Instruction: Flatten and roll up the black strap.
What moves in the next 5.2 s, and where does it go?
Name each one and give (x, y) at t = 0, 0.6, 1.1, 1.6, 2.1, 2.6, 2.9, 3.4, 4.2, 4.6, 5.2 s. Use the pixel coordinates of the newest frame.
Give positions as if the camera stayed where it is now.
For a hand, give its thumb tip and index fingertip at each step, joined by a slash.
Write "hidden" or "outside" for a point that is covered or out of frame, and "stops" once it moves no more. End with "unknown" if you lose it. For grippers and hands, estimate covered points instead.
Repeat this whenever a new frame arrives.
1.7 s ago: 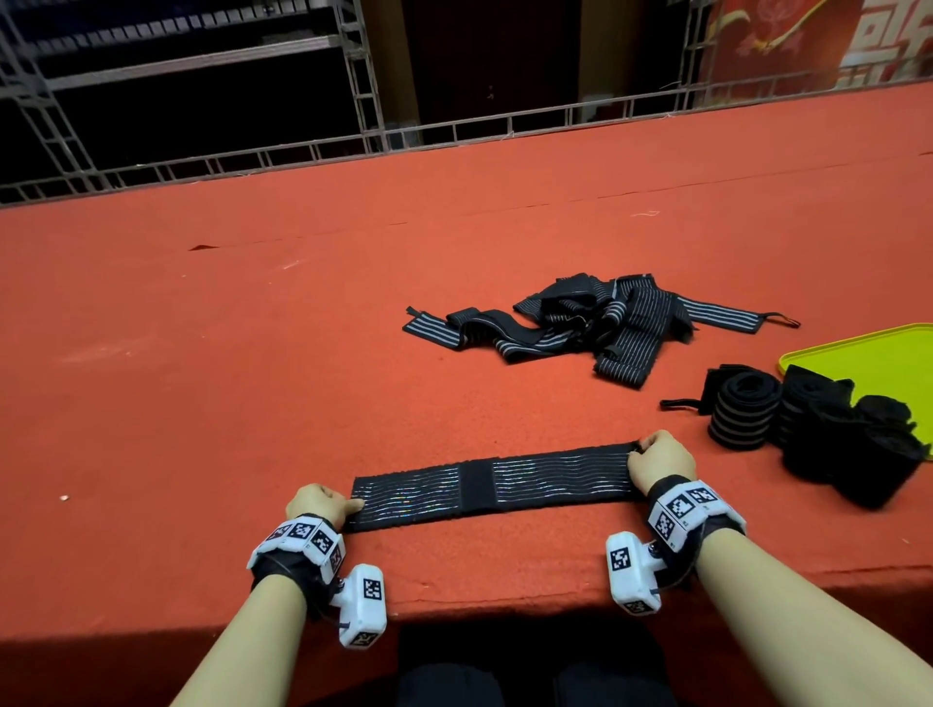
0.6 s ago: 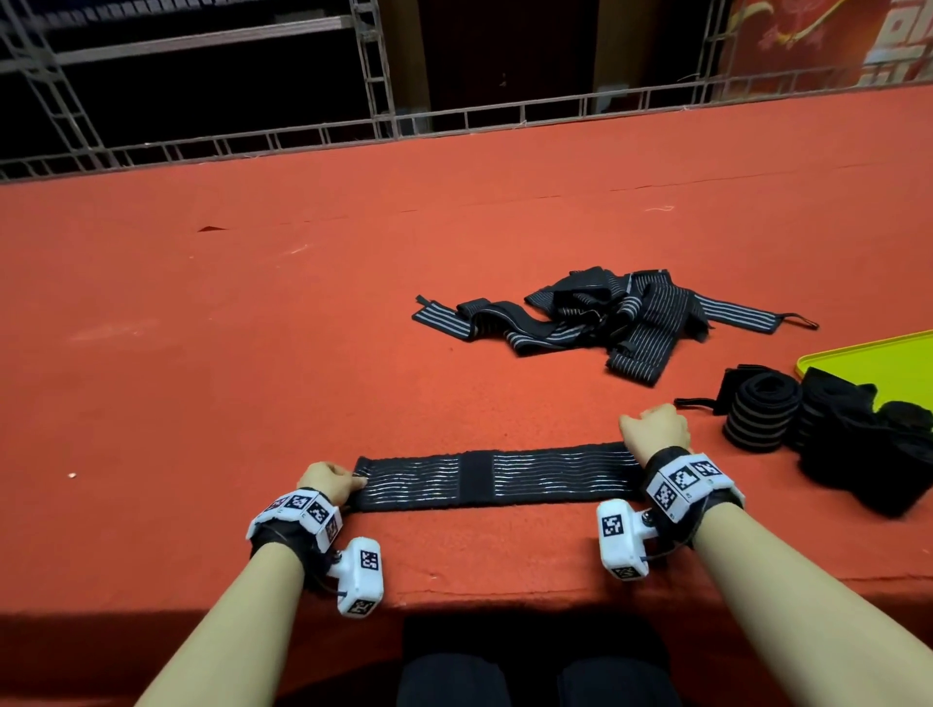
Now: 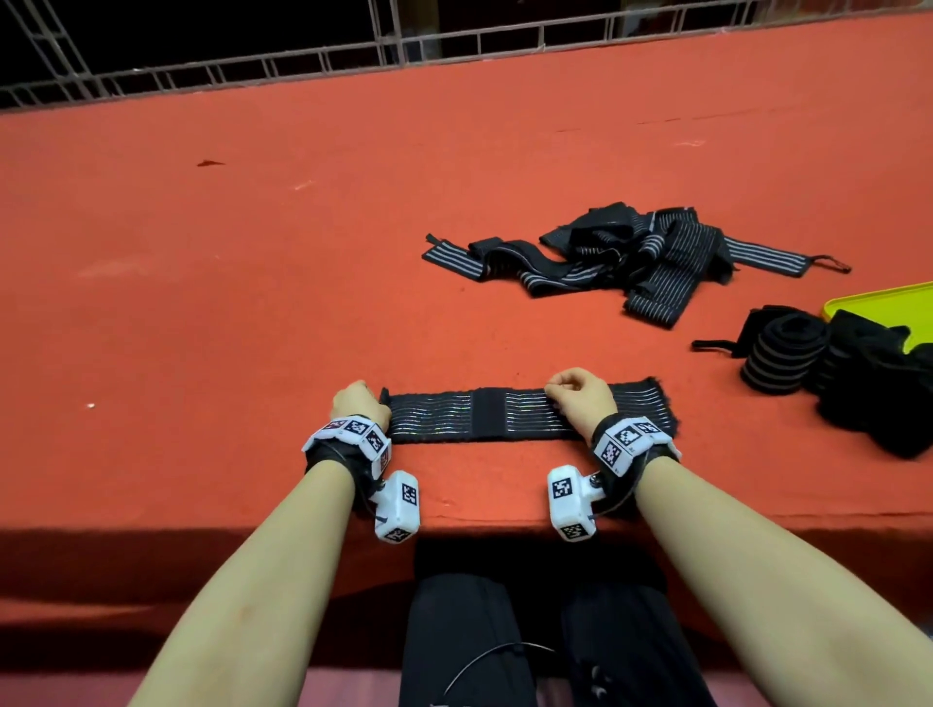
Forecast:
black pinstriped strap with patch: (525, 413) (528, 414) (529, 414) (536, 414) (538, 413) (530, 413) (530, 413) (540, 410) (542, 410) (545, 410) (550, 409)
left hand: (376, 409)/(371, 406) (406, 411)/(386, 413) (400, 416)/(381, 425) (403, 408)/(396, 398) (413, 407)/(409, 403) (425, 414)/(411, 403) (426, 415)/(412, 404) (425, 414)/(415, 405) (429, 408)/(412, 384) (445, 406)/(429, 402) (453, 408)/(427, 395)
right hand: (548, 390)/(548, 389) (560, 387)/(556, 385) (565, 388)/(558, 384) (569, 386)/(564, 383) (559, 387)/(560, 383) (631, 405)/(674, 390) (636, 407)/(661, 406) (651, 392)/(653, 398) (652, 391)/(660, 388) (647, 389)/(657, 388) (647, 391)/(652, 390)

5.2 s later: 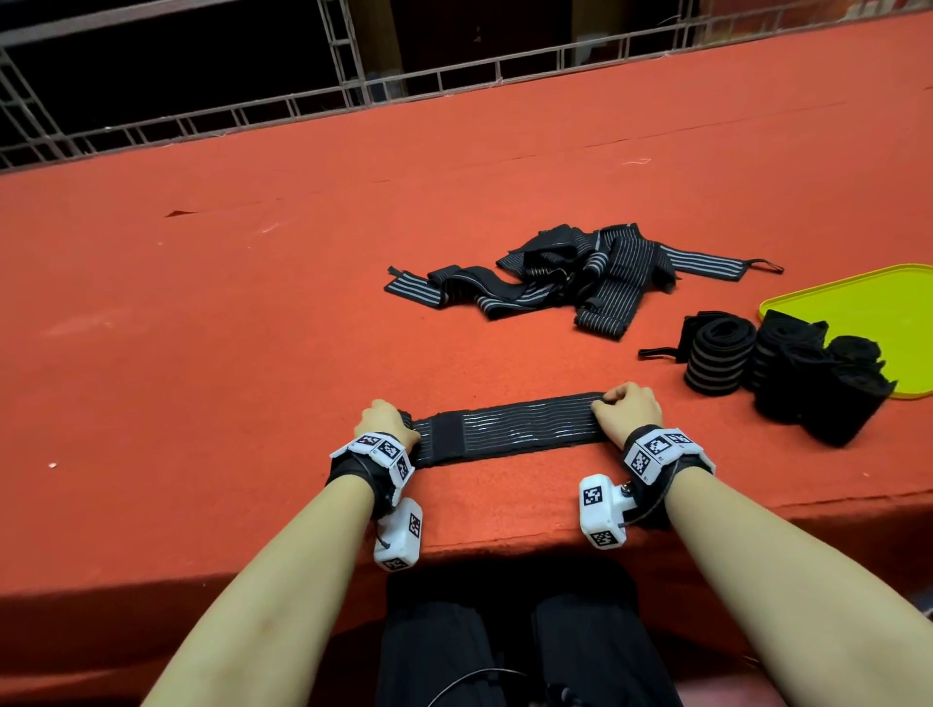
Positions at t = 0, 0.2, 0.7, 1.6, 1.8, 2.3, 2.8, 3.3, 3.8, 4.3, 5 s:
black pinstriped strap with patch: (507, 429) (515, 427) (514, 428) (518, 428) (521, 426) (520, 427) (528, 428) (537, 427) (540, 424) (561, 424) (569, 421)
left hand: (412, 436)/(386, 425) (426, 426)/(411, 425) (434, 429)/(408, 420) (458, 422)/(434, 414) (473, 425)/(431, 421) (462, 427)/(429, 413) (474, 424)/(440, 413) (475, 429)/(453, 410) (504, 418)/(459, 415) (521, 407)/(519, 399) (559, 409)/(521, 396)

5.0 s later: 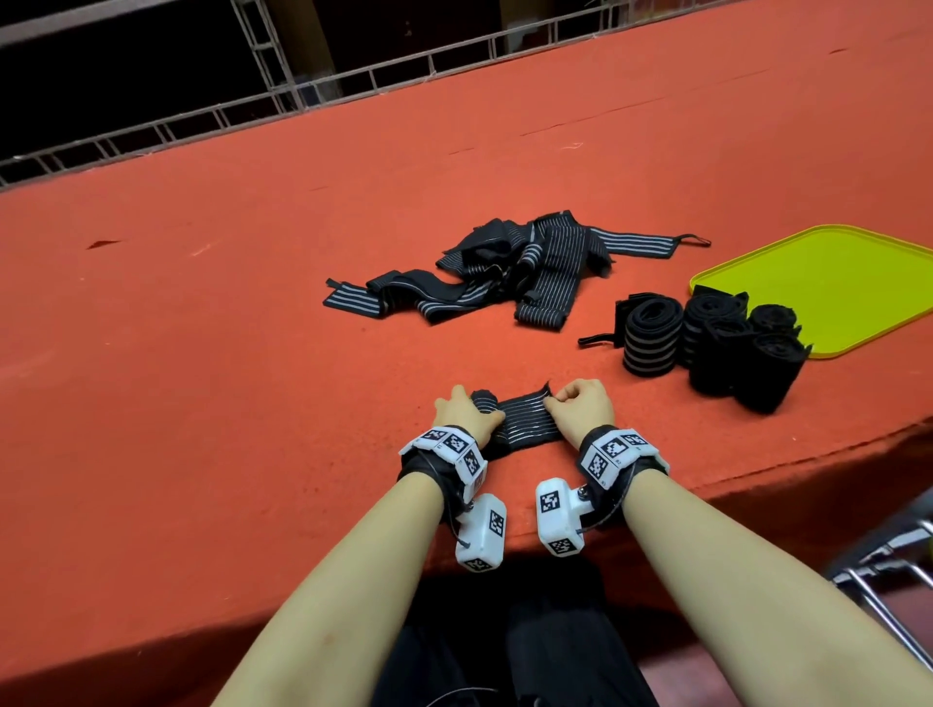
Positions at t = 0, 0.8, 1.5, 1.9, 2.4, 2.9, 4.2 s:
black pinstriped strap with patch: (515, 421) (543, 416) (546, 411) (549, 408) (551, 373) (641, 356) (678, 353)
left hand: (502, 411)/(465, 401) (527, 397)/(531, 393) (543, 394)/(528, 402) (560, 389)/(537, 397) (570, 376)/(553, 354) (670, 362)/(646, 331) (654, 363)/(677, 323)
right hand: (551, 398)/(558, 402) (559, 395)/(558, 394) (554, 383)/(560, 393) (560, 387)/(551, 389) (569, 385)/(566, 381) (662, 373)/(662, 373) (674, 370)/(665, 389)

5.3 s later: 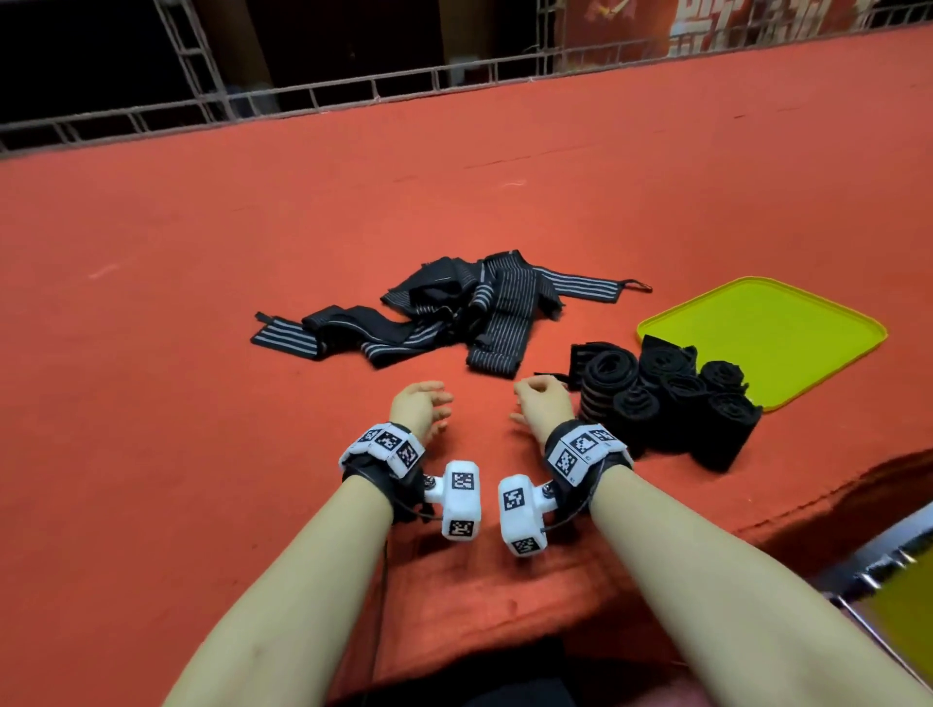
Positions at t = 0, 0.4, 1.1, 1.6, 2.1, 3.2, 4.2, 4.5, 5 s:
black pinstriped strap: (506, 321) (499, 318) (427, 409) (394, 439) (367, 461) (368, 509) (383, 518) (380, 518) (400, 508)
left hand: (433, 397)/(442, 389) (388, 405)/(396, 396) (375, 439)/(369, 443) (310, 469)/(317, 464) (300, 503)/(297, 495) (207, 529)/(217, 540) (267, 533)/(253, 527) (234, 534)/(224, 534) (356, 427)/(360, 430)
right hand: (515, 385)/(514, 384) (481, 359)/(481, 353) (402, 412)/(407, 411) (383, 439)/(376, 429) (414, 429)/(410, 415) (461, 461)/(468, 459) (497, 449)/(516, 437) (514, 437)/(525, 420) (457, 390)/(456, 385)

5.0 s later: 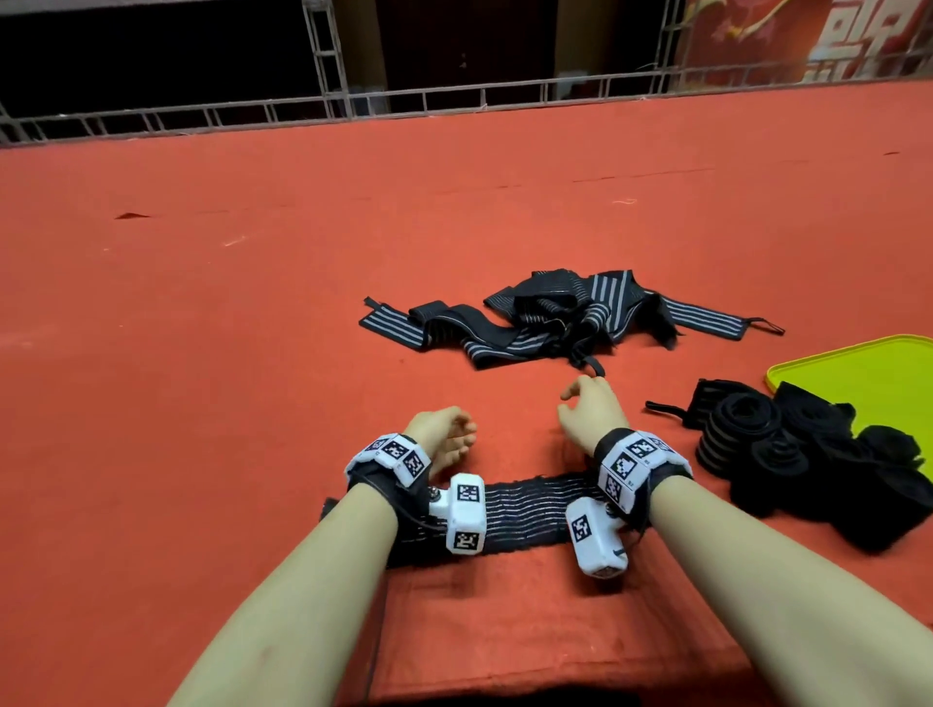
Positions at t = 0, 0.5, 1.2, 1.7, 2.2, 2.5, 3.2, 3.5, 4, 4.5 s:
black pinstriped strap with patch: (464, 319) (464, 319) (464, 319) (464, 319) (461, 326) (463, 314) (467, 344) (480, 364) (478, 471) (486, 486)
long black strap with bold gray stripes: (509, 351) (509, 351) (480, 368) (477, 381) stops
left hand: (463, 424)/(468, 428) (444, 429)/(448, 431) (450, 427)/(456, 431) (445, 428)/(452, 428) (444, 428)/(453, 430) (445, 430)/(455, 430) (428, 380)/(471, 415) (454, 359)/(470, 365) (364, 496)/(363, 498) (341, 505)/(337, 521)
right hand: (566, 406)/(564, 399) (459, 372)/(459, 357) (465, 368)/(485, 372) (473, 340)/(469, 352) (487, 354)/(493, 342) (471, 305)/(475, 288) (493, 352)/(478, 350) (508, 367)/(503, 373) (596, 443)/(597, 443) (627, 452)/(632, 462)

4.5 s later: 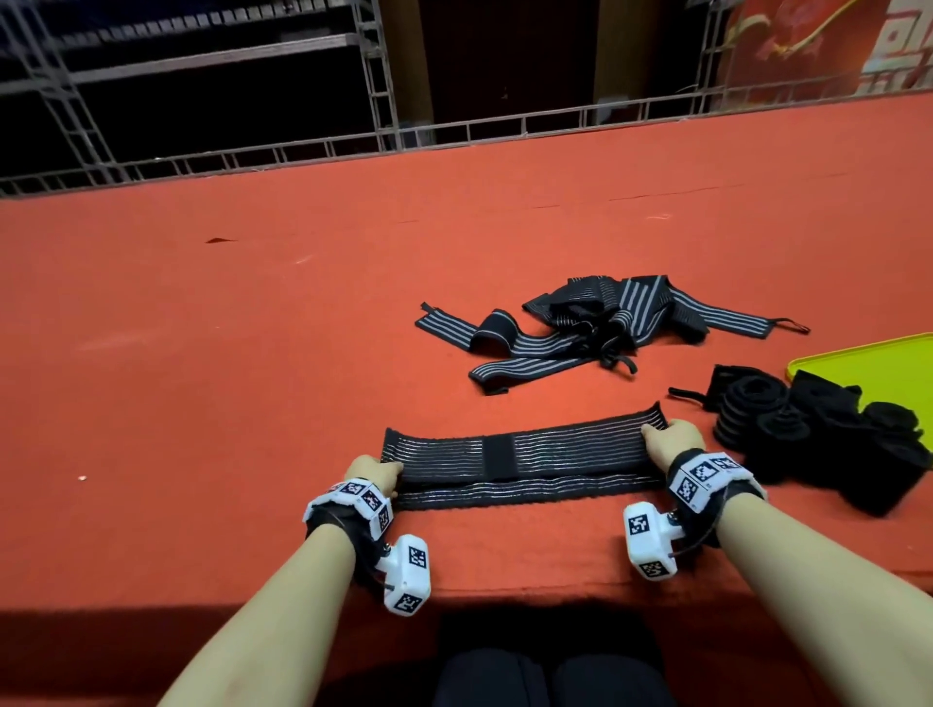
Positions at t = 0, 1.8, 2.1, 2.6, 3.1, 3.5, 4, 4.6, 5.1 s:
black pinstriped strap: (518, 493) (522, 498) (524, 498) (522, 498) (530, 499) (535, 499) (544, 499) (549, 499) (551, 498)
black pinstriped strap with patch: (522, 453) (523, 470) (524, 471) (522, 471) (531, 472) (536, 471) (548, 470) (554, 470) (556, 470)
left hand: (400, 464)/(396, 477) (383, 486)/(368, 477) unknown

